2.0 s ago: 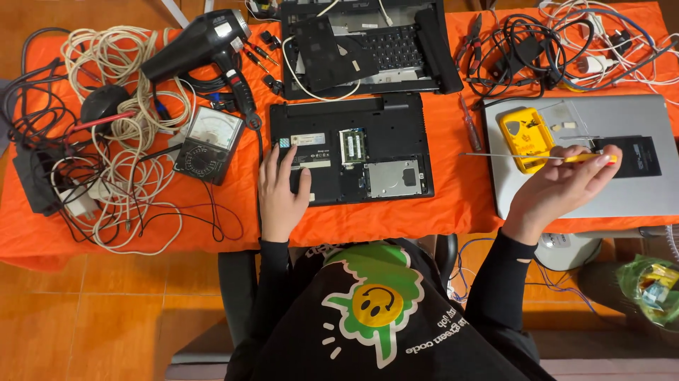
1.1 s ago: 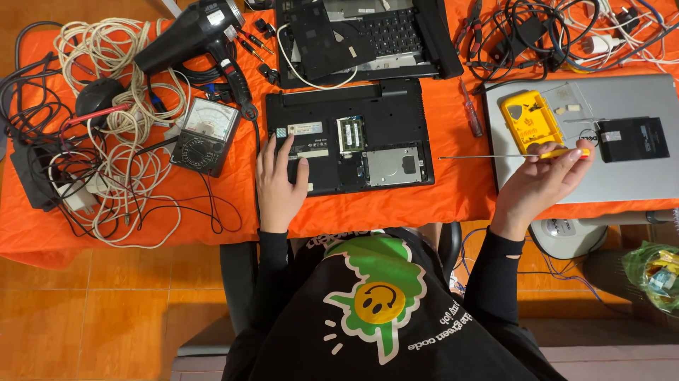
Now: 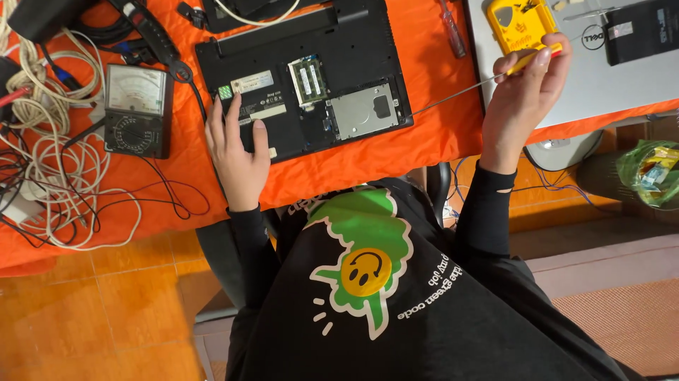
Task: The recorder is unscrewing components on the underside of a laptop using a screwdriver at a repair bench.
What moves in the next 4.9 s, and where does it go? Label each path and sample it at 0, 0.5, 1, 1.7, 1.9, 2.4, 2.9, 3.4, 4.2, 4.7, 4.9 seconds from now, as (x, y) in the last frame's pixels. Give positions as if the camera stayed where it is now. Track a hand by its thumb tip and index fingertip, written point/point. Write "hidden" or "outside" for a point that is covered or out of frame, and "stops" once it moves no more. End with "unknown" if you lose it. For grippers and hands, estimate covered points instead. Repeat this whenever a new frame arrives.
yellow-handled screwdriver: (496, 76) (490, 77) (486, 81) (492, 92) (493, 92) (490, 94) (455, 118) (440, 112) (434, 107) (432, 101) (432, 97)
left hand: (258, 124)/(240, 97) (258, 125)/(240, 98) (260, 128)/(240, 102) (260, 128)/(241, 101) (259, 127)/(241, 100) (258, 126)/(239, 99) (257, 121)/(236, 94) (253, 120)/(230, 93) (245, 120)/(220, 90) (242, 117)/(218, 87) (241, 116)/(216, 86)
right hand: (550, 53)/(542, 45) (539, 51)/(531, 46) (534, 55)/(527, 51) (543, 78)/(538, 70) (544, 80)/(538, 73) (539, 82)/(537, 75) (456, 123)/(487, 86) (437, 109)/(466, 83) (448, 102)/(460, 80) (437, 93)/(451, 74) (441, 91)/(452, 70)

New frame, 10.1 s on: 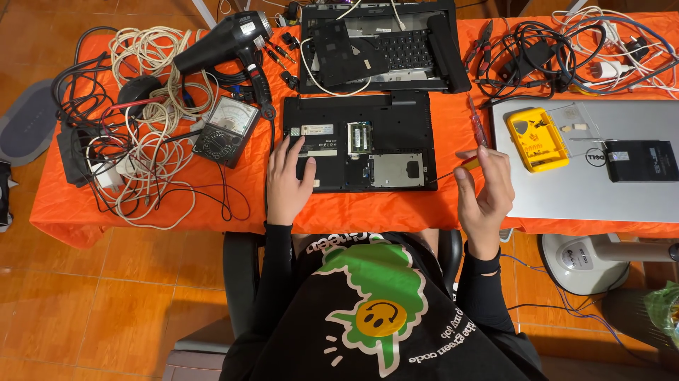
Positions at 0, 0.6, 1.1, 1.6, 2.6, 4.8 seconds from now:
right hand: (455, 167)/(477, 144) (465, 167)/(474, 144) (461, 167)/(472, 150) (455, 167)/(469, 155) (457, 169)/(471, 154) (452, 170)/(468, 159)

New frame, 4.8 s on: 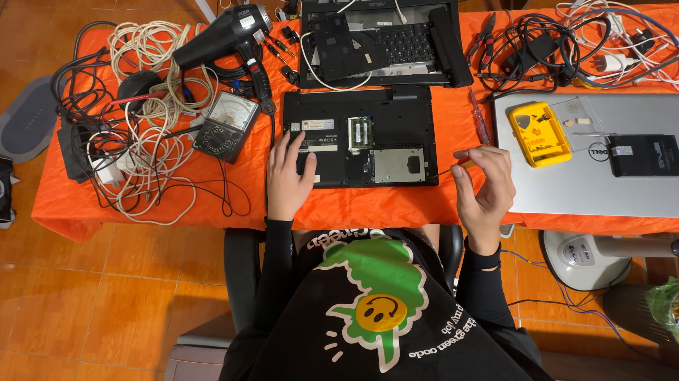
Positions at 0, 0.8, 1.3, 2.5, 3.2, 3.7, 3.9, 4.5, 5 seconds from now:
left hand: (312, 157)/(303, 135) (312, 157)/(302, 135) (312, 157)/(302, 135) (434, 317)/(525, 343) (405, 239)/(397, 224) (400, 212)/(395, 205) (409, 229)/(401, 191) (402, 233)/(408, 199) (402, 232)/(408, 198)
right hand: (453, 163)/(470, 151) (452, 163)/(468, 151) (456, 164)/(469, 149) (461, 165)/(477, 151) (465, 171)/(484, 156) (465, 170)/(481, 156) stops

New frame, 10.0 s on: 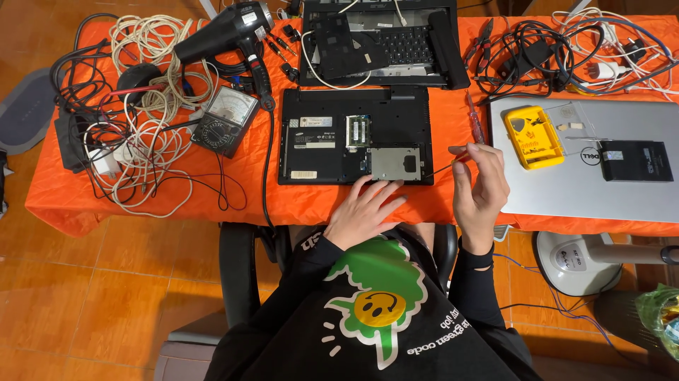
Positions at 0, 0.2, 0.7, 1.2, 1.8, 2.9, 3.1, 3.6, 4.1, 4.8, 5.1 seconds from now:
yellow-handled screwdriver: (450, 165) (450, 166) (451, 165) (449, 166) (449, 163) (450, 163) (449, 164) (449, 164) (450, 164) (452, 165) (466, 163)
right hand: (455, 160)/(465, 144) (454, 161)/(465, 146) (453, 161)/(467, 145) (453, 161)/(462, 148) (451, 162)/(465, 141) (456, 161)/(469, 139) (457, 160)/(468, 140) (455, 160)/(470, 141) (456, 160)/(476, 136) (459, 159)/(480, 136) (474, 160)/(500, 140)

